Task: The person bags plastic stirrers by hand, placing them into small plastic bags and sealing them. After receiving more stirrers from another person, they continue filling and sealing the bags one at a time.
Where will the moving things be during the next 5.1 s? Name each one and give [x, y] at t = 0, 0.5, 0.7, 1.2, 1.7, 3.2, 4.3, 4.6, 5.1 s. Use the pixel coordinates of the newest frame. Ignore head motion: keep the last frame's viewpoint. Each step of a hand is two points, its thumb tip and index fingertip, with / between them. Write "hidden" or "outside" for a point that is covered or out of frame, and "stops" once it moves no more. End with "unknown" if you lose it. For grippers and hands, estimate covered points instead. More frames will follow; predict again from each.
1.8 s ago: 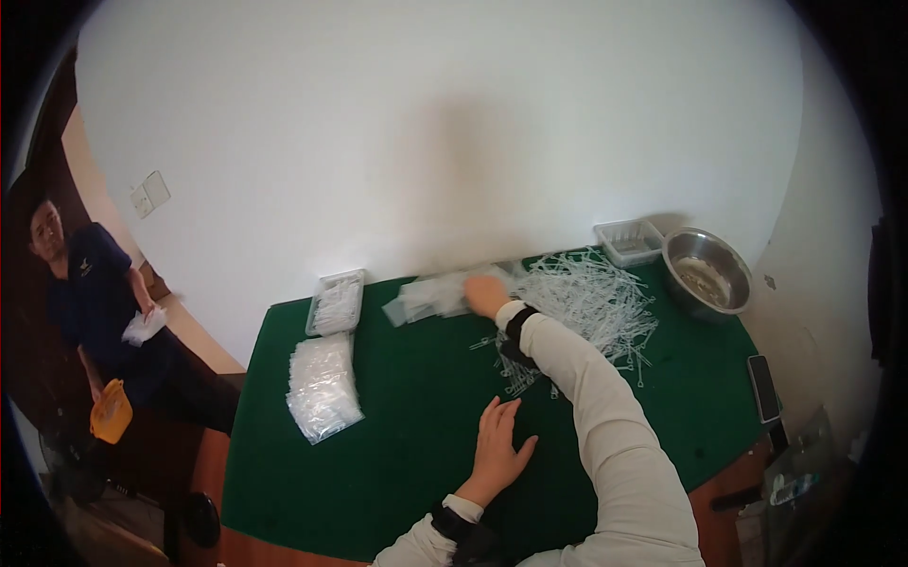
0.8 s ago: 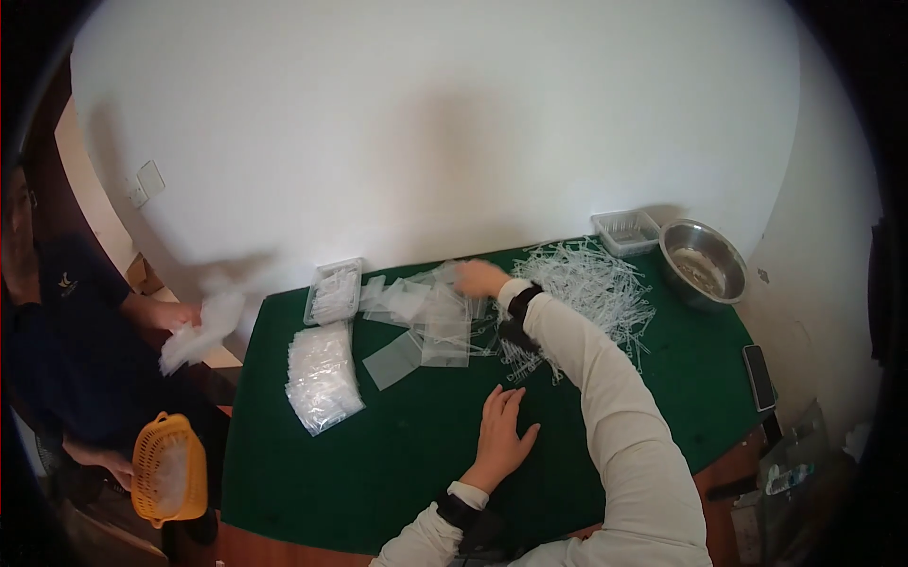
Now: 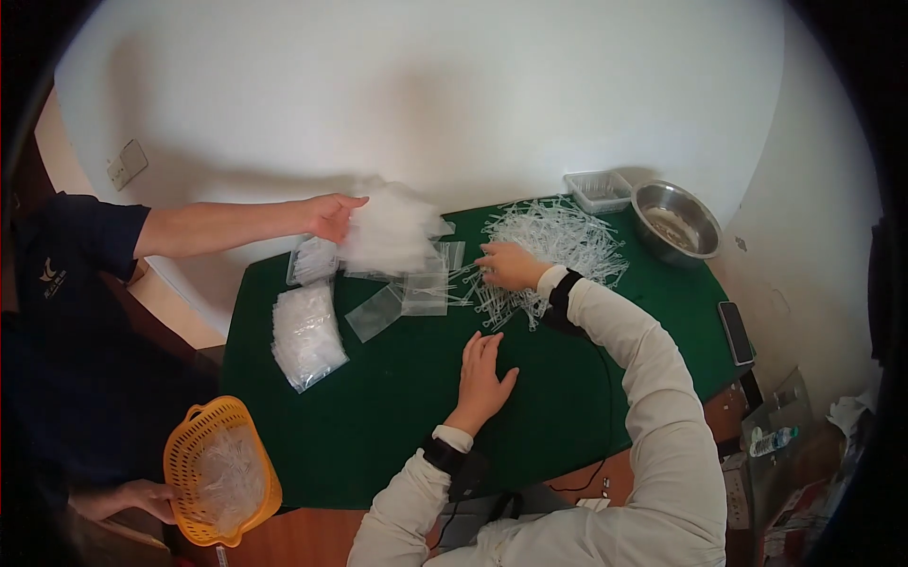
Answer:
left hand: [512, 370]/[499, 336] [513, 370]/[501, 337] [511, 369]/[500, 338] [511, 368]/[501, 338] [508, 368]/[499, 343] [510, 375]/[507, 353] [467, 343]/[463, 331] stops
right hand: [488, 282]/[481, 265] [486, 303]/[476, 291] [465, 315]/[457, 305] [503, 306]/[495, 300] [486, 324]/[476, 307] [568, 339]/[550, 330] [527, 316]/[522, 312] [527, 314]/[519, 310] [535, 311]/[532, 309]

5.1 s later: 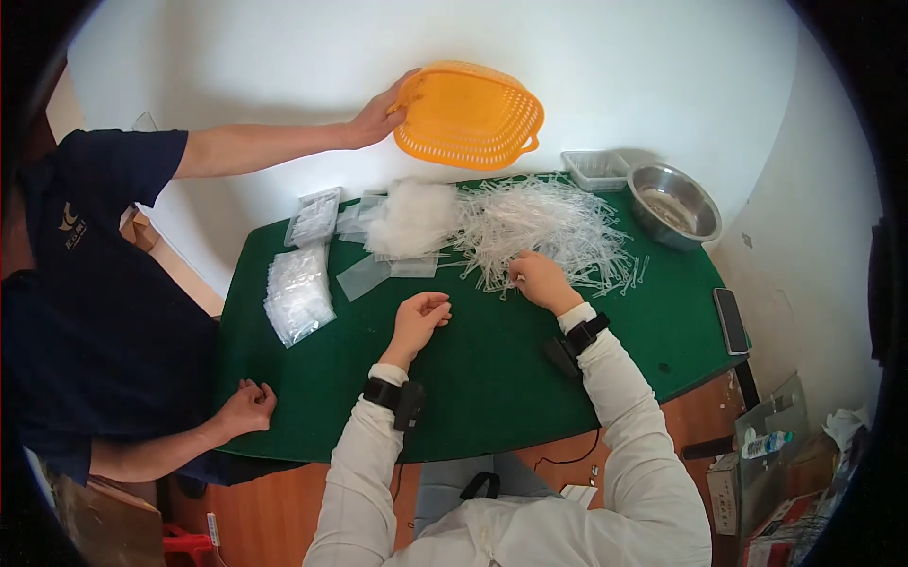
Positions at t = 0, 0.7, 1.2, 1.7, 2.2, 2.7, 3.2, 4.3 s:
bunch of clear plastic stirrers: hidden [493, 287] [461, 328] [437, 299] [420, 295] [421, 298] [424, 300] [460, 326]
left hand: [448, 307]/[449, 299] [453, 310]/[456, 306] [459, 319]/[470, 325] [430, 298]/[440, 295] [413, 290]/[422, 286] [411, 290]/[420, 288] [417, 292]/[426, 288] [453, 313]/[465, 318]
right hand: [520, 281]/[517, 279] [493, 271]/[488, 269] [459, 305]/[454, 302] [453, 310]/[449, 316] [498, 286]/[500, 284] [514, 291]/[507, 286] [503, 300]/[500, 295] [467, 306]/[461, 298]

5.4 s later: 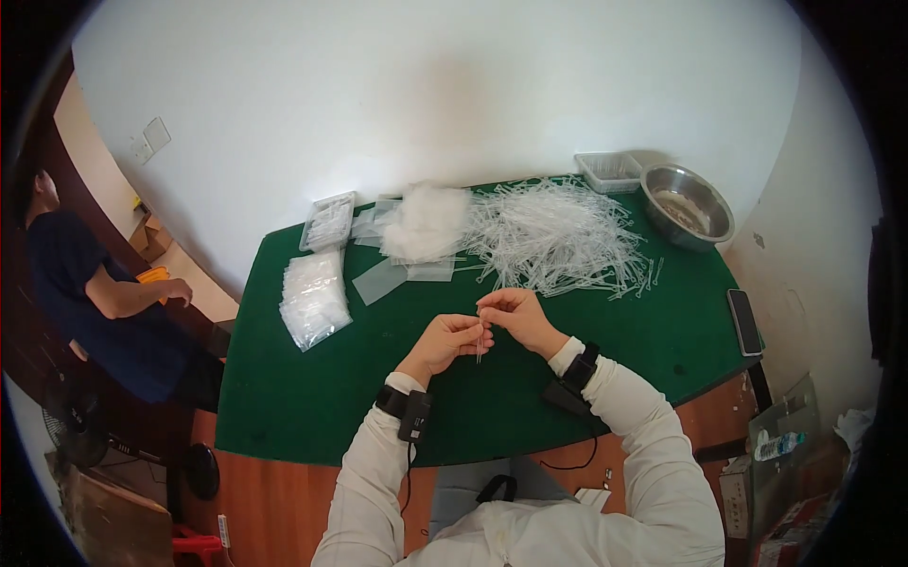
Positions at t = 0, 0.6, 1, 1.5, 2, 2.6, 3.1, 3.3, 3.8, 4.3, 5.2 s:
bunch of clear plastic stirrers: [480, 335] [451, 304] [448, 303] [455, 306] [467, 316] [486, 333] [486, 333] [484, 333] [447, 306] [465, 316] [464, 302]
left hand: [477, 324]/[484, 323] [442, 296]/[451, 295] [441, 295]/[450, 294] [448, 298]/[457, 295] [464, 308]/[473, 307] [484, 325]/[493, 324] [484, 327]/[493, 326] [481, 324]/[490, 324] [441, 297]/[450, 296] [462, 308]/[471, 307] [462, 307]/[471, 300]
right hand: [485, 310]/[481, 305] [543, 275]/[539, 269] [533, 289]/[531, 278] [521, 279]/[525, 278] [495, 297]/[491, 296] [492, 304]/[488, 301] [489, 311]/[482, 305] [491, 307]/[485, 301] [533, 284]/[529, 281] [525, 288]/[522, 284] [495, 297]/[492, 297]

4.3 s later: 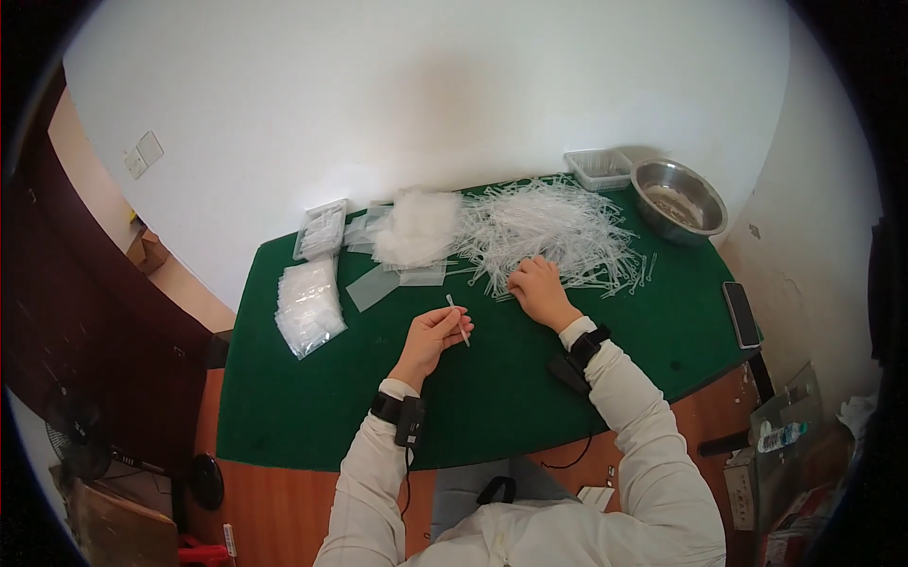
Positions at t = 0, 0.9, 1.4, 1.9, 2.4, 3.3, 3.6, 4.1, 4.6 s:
bunch of clear plastic stirrers: [458, 319] [457, 306] [456, 307] [452, 311] [450, 314] [454, 318] [475, 339] stops
left hand: [455, 312]/[464, 311] [455, 310]/[463, 303] [455, 310]/[462, 300] [449, 307]/[456, 300] [447, 305]/[454, 302] [451, 310]/[458, 308] [475, 330]/[482, 328] [476, 329]/[484, 330] [470, 324]/[478, 324]
right hand: [517, 289]/[515, 285] [487, 299]/[484, 299] [478, 310]/[477, 317] [468, 319]/[475, 326] [517, 293]/[519, 289] [489, 318]/[488, 315] [489, 329]/[489, 320] [484, 326]/[476, 299] [482, 322]/[472, 301]

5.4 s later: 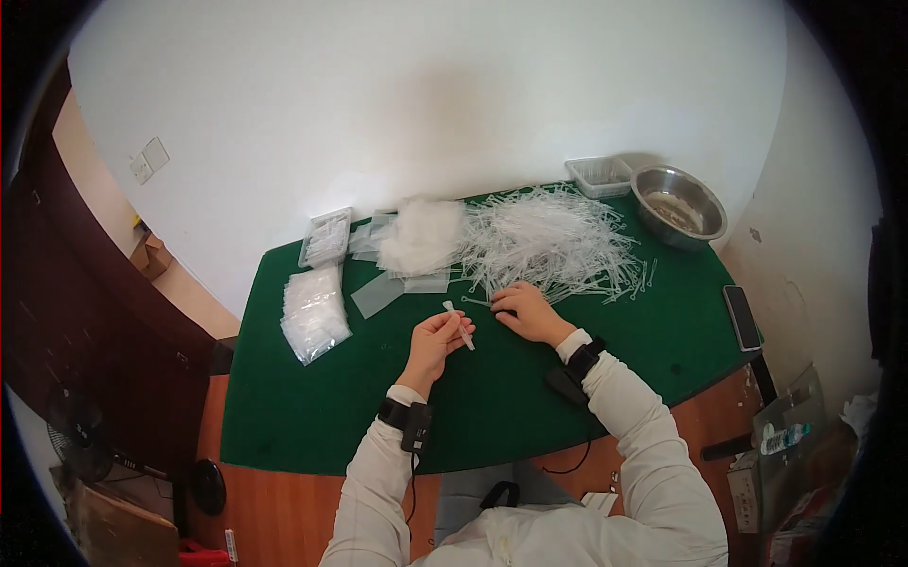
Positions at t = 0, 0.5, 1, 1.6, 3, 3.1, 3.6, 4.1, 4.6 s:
bunch of clear plastic stirrers: [460, 325] hidden hidden [459, 315] [461, 322] [461, 322] [438, 312] [454, 314] [458, 318]
right hand: [505, 313]/[498, 303] [501, 300]/[497, 292] [510, 299]/[508, 298] [480, 324]/[479, 325] [494, 317]/[500, 312] [495, 318]/[501, 313] [496, 316]/[500, 312] [477, 324]/[478, 325] [477, 328]/[479, 329]

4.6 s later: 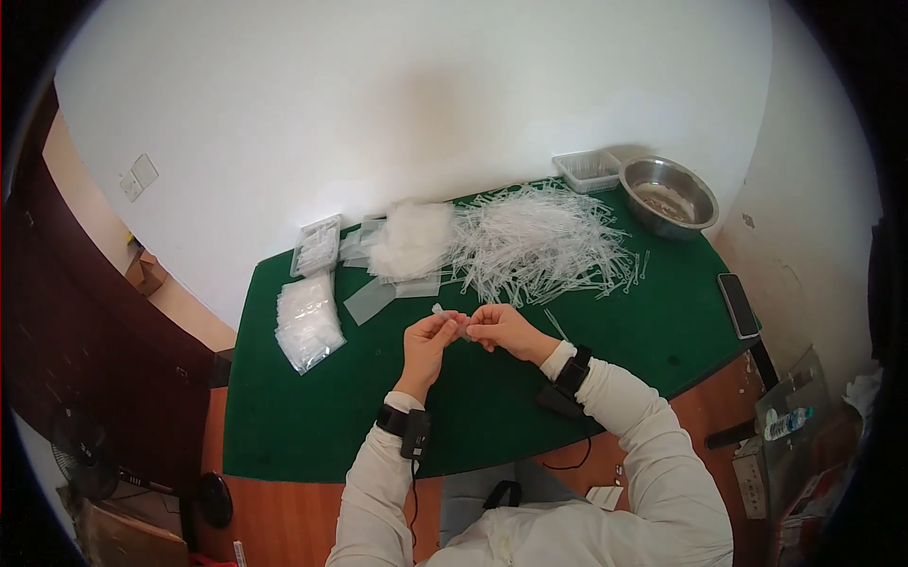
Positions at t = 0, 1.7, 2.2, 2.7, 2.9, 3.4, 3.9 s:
bunch of clear plastic stirrers: [451, 320] [447, 319] [447, 320] [451, 318] [452, 319] [452, 319] [424, 312]
left hand: [450, 321]/[455, 314] [445, 316]/[450, 310] [442, 315]/[449, 311] [447, 318]/[456, 313] [454, 321]/[461, 315] [453, 320]/[459, 314] [422, 309]/[425, 301]
right hand: [470, 330]/[472, 330] [520, 302]/[526, 300] [478, 321]/[480, 325] [474, 326]/[477, 330] [472, 328]/[476, 332] [472, 329]/[476, 332] [472, 301]/[474, 296]

